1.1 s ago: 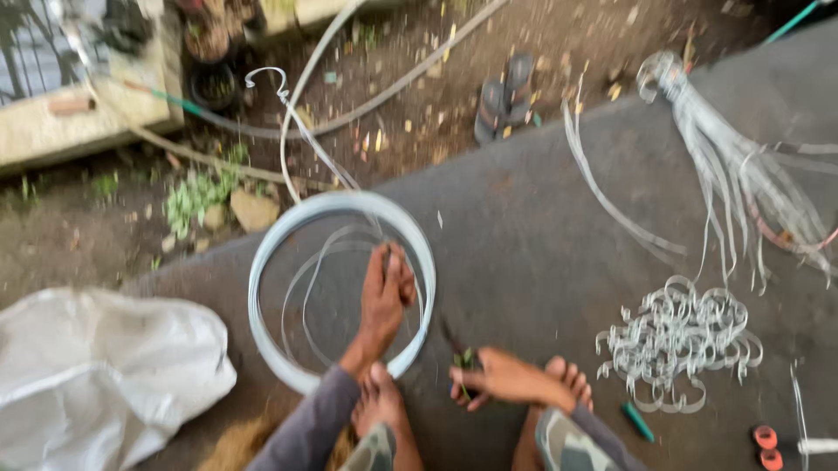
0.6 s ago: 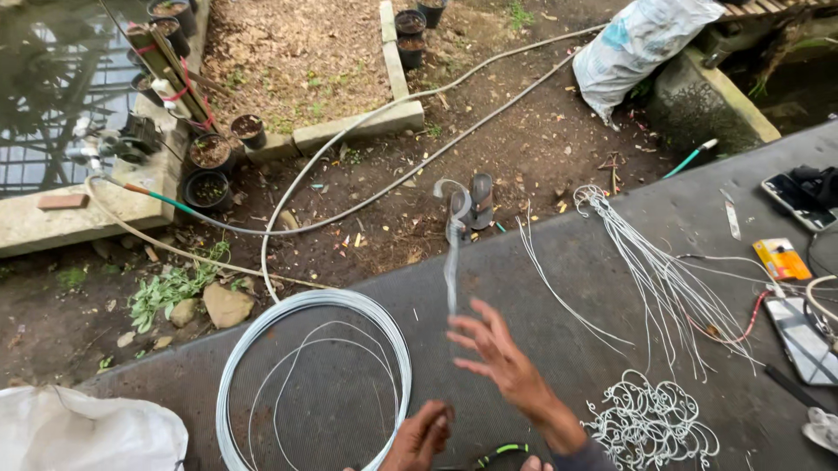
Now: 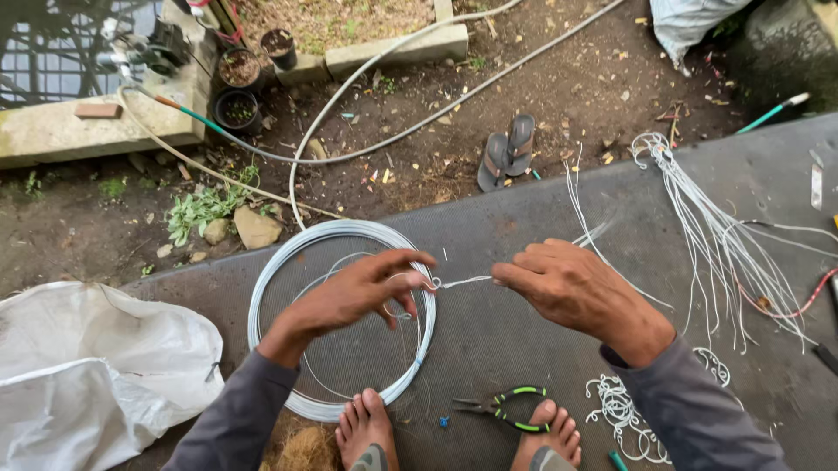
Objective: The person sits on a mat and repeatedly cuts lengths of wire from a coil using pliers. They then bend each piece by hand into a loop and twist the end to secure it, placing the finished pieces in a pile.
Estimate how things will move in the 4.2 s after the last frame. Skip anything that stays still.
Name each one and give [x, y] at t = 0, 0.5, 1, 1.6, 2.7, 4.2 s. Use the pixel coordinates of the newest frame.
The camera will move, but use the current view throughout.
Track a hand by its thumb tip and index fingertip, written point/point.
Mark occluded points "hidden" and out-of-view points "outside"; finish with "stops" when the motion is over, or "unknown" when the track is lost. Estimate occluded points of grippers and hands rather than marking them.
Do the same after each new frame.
wire hanger with hook: [479, 279] [475, 274] [482, 282] [497, 217] [545, 286] [500, 279]
green and black pliers: [499, 407] [499, 407] [499, 407] [489, 407] [497, 275] [488, 307]
left hand: [412, 270]/[431, 268] [433, 276]/[454, 288] [428, 280]/[450, 293] [405, 276]/[427, 286] [456, 304]/[473, 329] [454, 278]/[452, 283]
right hand: [513, 284]/[502, 272] [503, 283]/[497, 265] [539, 277]/[498, 255] [507, 410]/[497, 382] [491, 254]/[493, 241] [482, 318]/[490, 310]

